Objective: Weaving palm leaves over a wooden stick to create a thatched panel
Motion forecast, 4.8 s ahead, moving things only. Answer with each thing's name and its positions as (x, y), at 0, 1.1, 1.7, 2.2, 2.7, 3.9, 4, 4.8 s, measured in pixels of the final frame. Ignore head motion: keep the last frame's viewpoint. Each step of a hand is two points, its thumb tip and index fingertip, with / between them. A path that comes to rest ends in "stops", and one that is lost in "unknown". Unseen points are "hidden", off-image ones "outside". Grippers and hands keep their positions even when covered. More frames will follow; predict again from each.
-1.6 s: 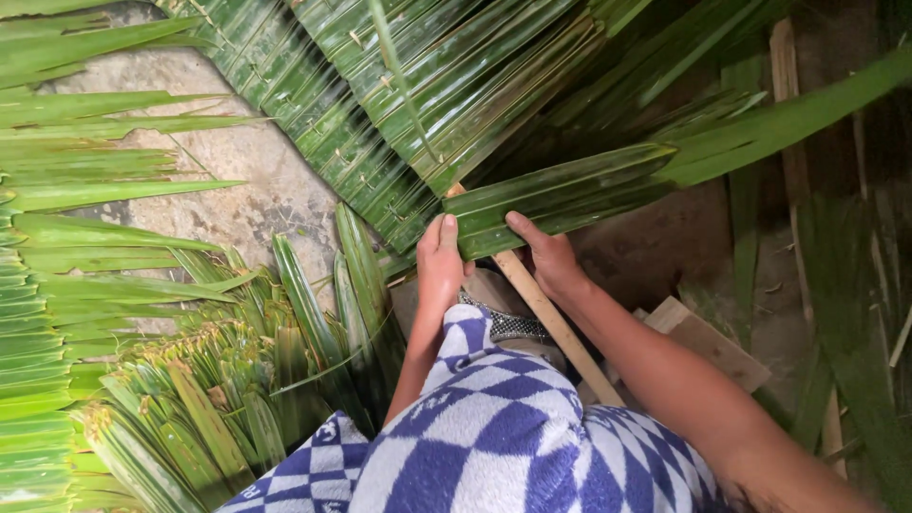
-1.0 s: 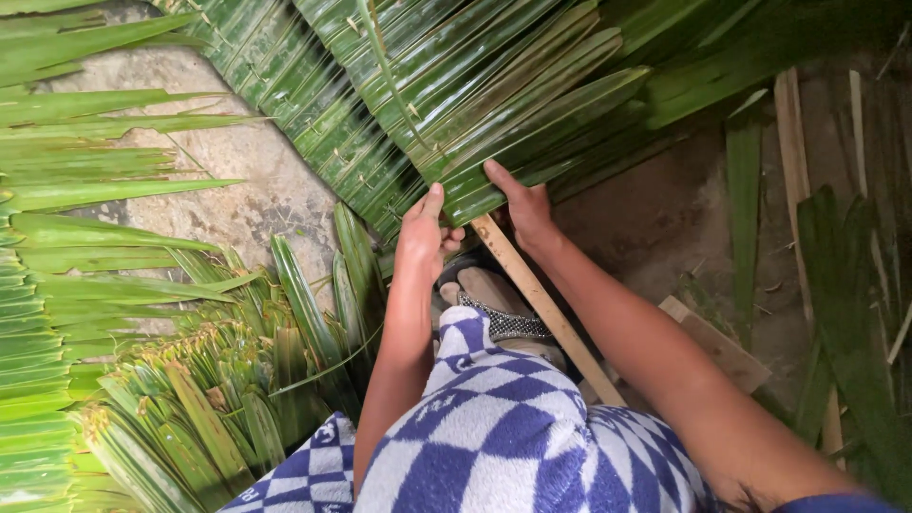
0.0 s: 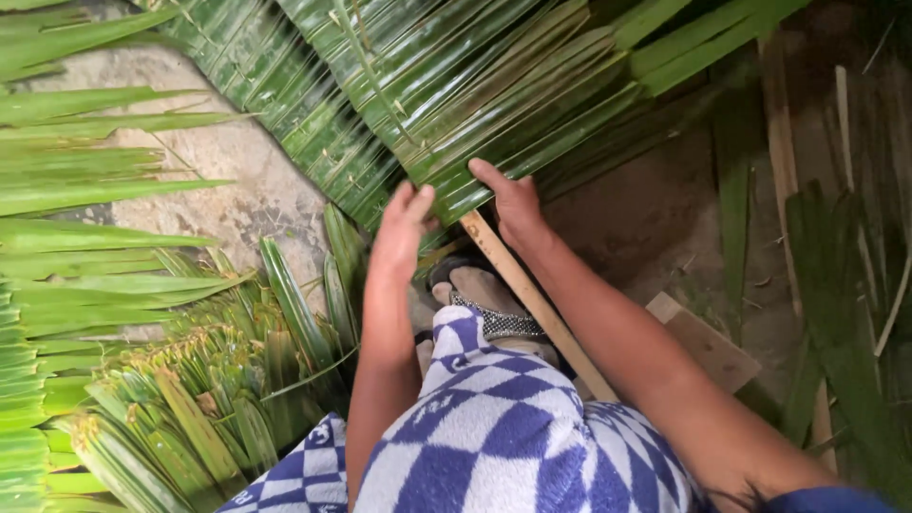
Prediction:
folded green palm leaf: (591, 111) (587, 111) (589, 115) (583, 107) (586, 110) (586, 98) (585, 95) (600, 94)
thin stitching strip: (363, 64) (363, 64) (363, 64) (363, 64) (363, 64) (363, 64) (363, 64) (345, 153)
thatched palm leaf panel: (435, 64) (435, 64) (435, 64) (441, 76) (443, 77) (427, 26) (419, 18) outside
left hand: (424, 185)/(417, 180) (452, 210)/(458, 225) (435, 201)/(439, 220) (438, 153)/(412, 156) (444, 160)/(424, 158) (442, 161)/(428, 160) (434, 161)/(421, 165) (380, 90)/(376, 102)
right hand: (463, 173)/(484, 156) (473, 164)/(488, 160) (469, 163)/(487, 159) (468, 160)/(484, 155) (453, 166)/(473, 152) (448, 154)/(468, 153) (450, 150)/(468, 154) (456, 137)/(480, 147)

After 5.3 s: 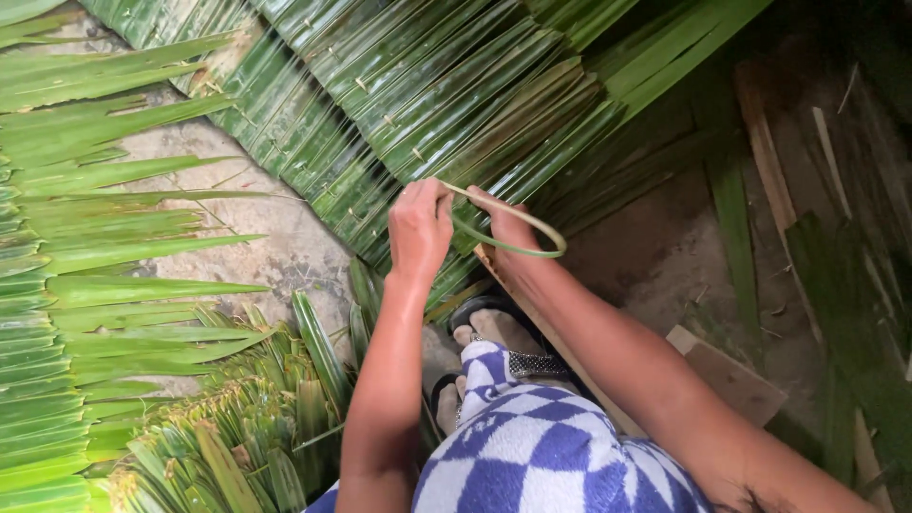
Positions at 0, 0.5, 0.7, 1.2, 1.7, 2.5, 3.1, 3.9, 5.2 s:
thin stitching strip: (559, 245) (585, 229) (582, 213) (599, 251) (557, 236) (550, 248) (559, 240) (519, 228) (415, 214)
wooden stick: (549, 342) (549, 342) (549, 342) (534, 314) (535, 314) (532, 307) (539, 300) (549, 326) (549, 326)
thatched palm leaf panel: (442, 78) (420, 40) (417, 35) (430, 67) (442, 81) (448, 98) (450, 99) (442, 75) (433, 57)
left hand: (449, 198)/(447, 201) (460, 195)/(450, 202) (465, 200)/(457, 205) (450, 206)/(439, 187) (446, 203)/(460, 205) (455, 200)/(463, 205) (450, 201)/(449, 201) (466, 201)/(463, 205) (350, 148)/(356, 145)
right hand: (477, 188)/(499, 207) (468, 195)/(482, 202) (470, 200)/(488, 200) (476, 185)/(482, 186) (468, 187)/(478, 187) (446, 177)/(473, 196) (458, 176)/(487, 191) (475, 181)/(482, 196) (473, 197)/(492, 205)

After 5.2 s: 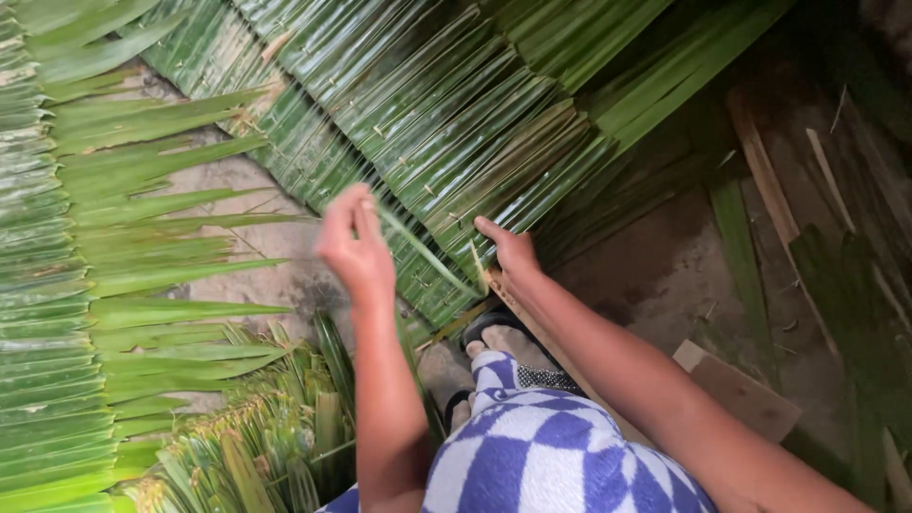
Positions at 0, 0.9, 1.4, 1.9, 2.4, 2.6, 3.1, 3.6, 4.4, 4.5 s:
folded green palm leaf: (587, 160) (592, 155) (598, 158) (589, 156) (584, 159) (581, 148) (574, 143) (577, 134) (559, 159) (559, 159)
thin stitching strip: (420, 249) (423, 203) (425, 209) (434, 188) (373, 192) (410, 159) (425, 192) (418, 144) (375, 191) (375, 191)
wooden stick: (556, 353) (556, 353) (556, 353) (556, 353) (549, 342) (552, 341) (551, 334) (549, 337) (530, 338) (510, 328)
thatched palm leaf panel: (442, 93) (453, 99) (456, 100) (452, 103) (447, 103) (440, 91) (433, 92) (437, 89) (380, 36) (360, 36)
left hand: (361, 188)/(366, 186) (458, 219)/(450, 216) (456, 221)/(441, 219) (481, 242)/(486, 254) (431, 227)/(461, 244) (456, 236)/(477, 261) (494, 258)/(482, 239) (458, 228)/(480, 250) (383, 318)/(341, 260) (235, 376)/(193, 325)
right hand: (481, 223)/(501, 229) (486, 219)/(500, 222) (485, 217)/(500, 226) (480, 218)/(489, 228) (478, 217)/(483, 235) (479, 218)/(487, 232) (475, 220)/(472, 242) (470, 217)/(473, 248) (474, 255)/(472, 284) (498, 289)/(497, 312)

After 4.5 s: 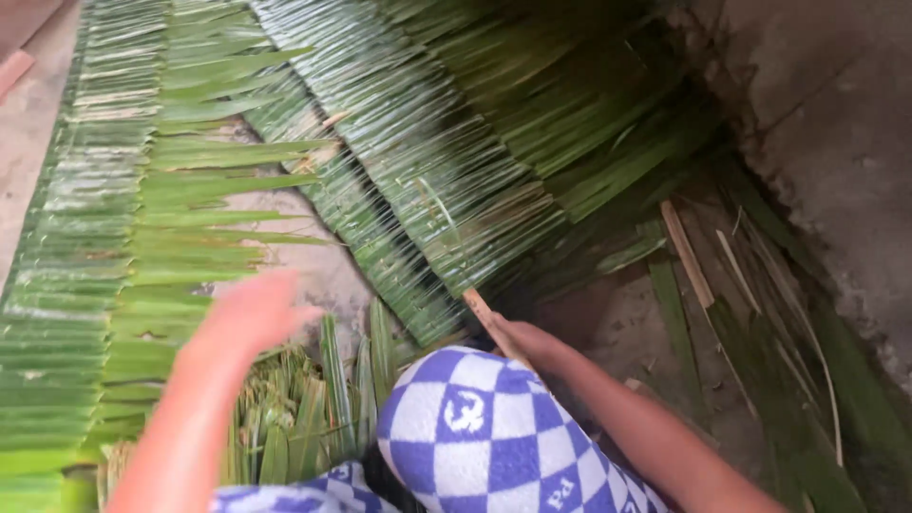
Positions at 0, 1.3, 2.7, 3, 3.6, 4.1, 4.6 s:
pair of long palm leaves: hidden outside (194, 502) (190, 499) (254, 464) (280, 432) (271, 405)
narrow light green palm leaf: hidden hidden (348, 377) (332, 378) (318, 357) (305, 339) (305, 339)
wooden stick: (502, 339) hidden hidden hidden (554, 418) stops
left hand: (322, 311)/(296, 278) outside (214, 501)/(212, 478) (207, 501)/(208, 474) (233, 492)/(223, 432) (271, 460)/(253, 416) (276, 451)/(271, 443)
right hand: (495, 310)/(491, 334) (471, 300)/(467, 297) (301, 384)/(305, 365) (298, 420)/(334, 386) (284, 368)/(279, 363) (280, 368)/(283, 362) (302, 294)/(310, 290)

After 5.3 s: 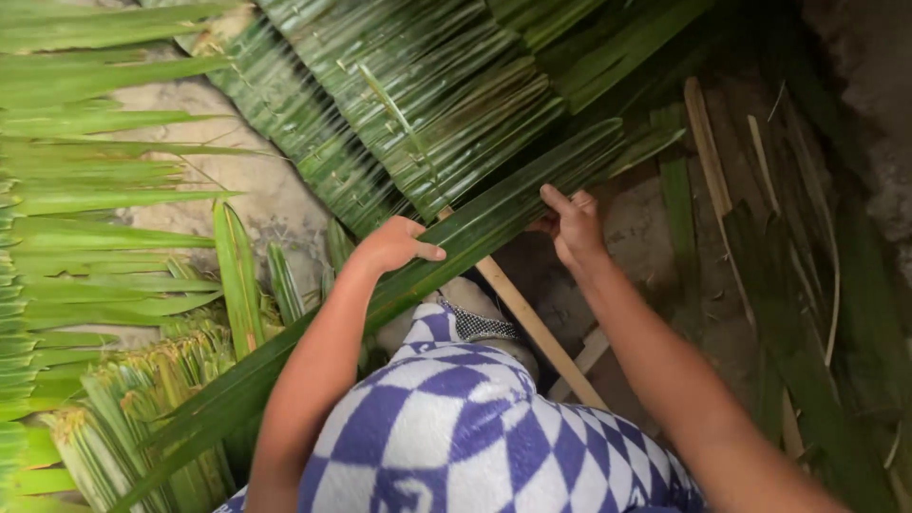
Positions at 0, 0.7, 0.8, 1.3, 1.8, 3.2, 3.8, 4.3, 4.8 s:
pair of long palm leaves: (435, 256) (441, 253) (444, 245) (447, 240) (446, 237) (514, 197) (537, 183) (544, 182) (550, 176)
left hand: (446, 258)/(424, 236) (455, 249)/(430, 233) (453, 248)/(432, 234) (462, 250)/(434, 236) (477, 262)/(449, 226) (453, 215)/(440, 221) (454, 212)/(446, 218) (460, 200)/(457, 213) (461, 213)/(464, 222)
right hand: (546, 189)/(548, 191) (523, 199)/(524, 205) (503, 208)/(503, 213) (475, 213)/(486, 207) (485, 218)/(482, 219) (583, 166)/(544, 184) (518, 199)/(498, 221) (481, 207)/(487, 212) (478, 205)/(488, 205)

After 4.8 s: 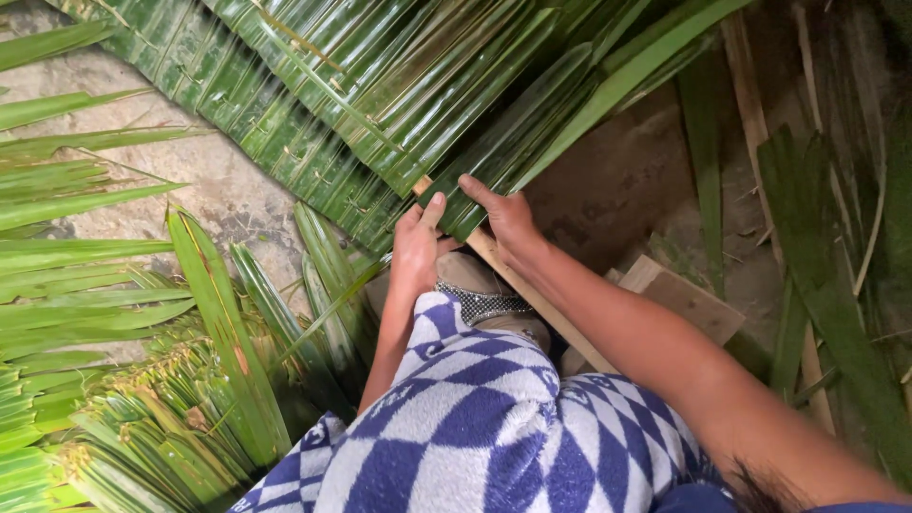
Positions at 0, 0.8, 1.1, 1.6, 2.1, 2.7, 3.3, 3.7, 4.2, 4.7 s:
pair of long palm leaves: (542, 135) (544, 144) (544, 148) (544, 140) (527, 122) (539, 133) (531, 125) (532, 121) (543, 117) (546, 121)
thatched palm leaf panel: (392, 60) (392, 60) (392, 60) (392, 60) (392, 60) (407, 75) (387, 75) (387, 69) (384, 51) (401, 48)
left hand: (439, 194)/(445, 201) (450, 221)/(455, 234) (453, 226)/(452, 235) (451, 224)/(451, 236) (443, 224)/(441, 237) (423, 183)/(426, 195) (429, 175)/(425, 179) (422, 171)/(415, 175) (447, 166)/(388, 178) (434, 148)/(384, 166)
right hand: (456, 184)/(471, 179) (471, 186)/(485, 184) (461, 182)/(475, 188) (450, 190)/(468, 178) (436, 187)/(452, 175) (436, 190)/(453, 176) (444, 194)/(451, 193) (432, 192)/(445, 179) (439, 199)/(453, 180) (436, 189)/(456, 169)

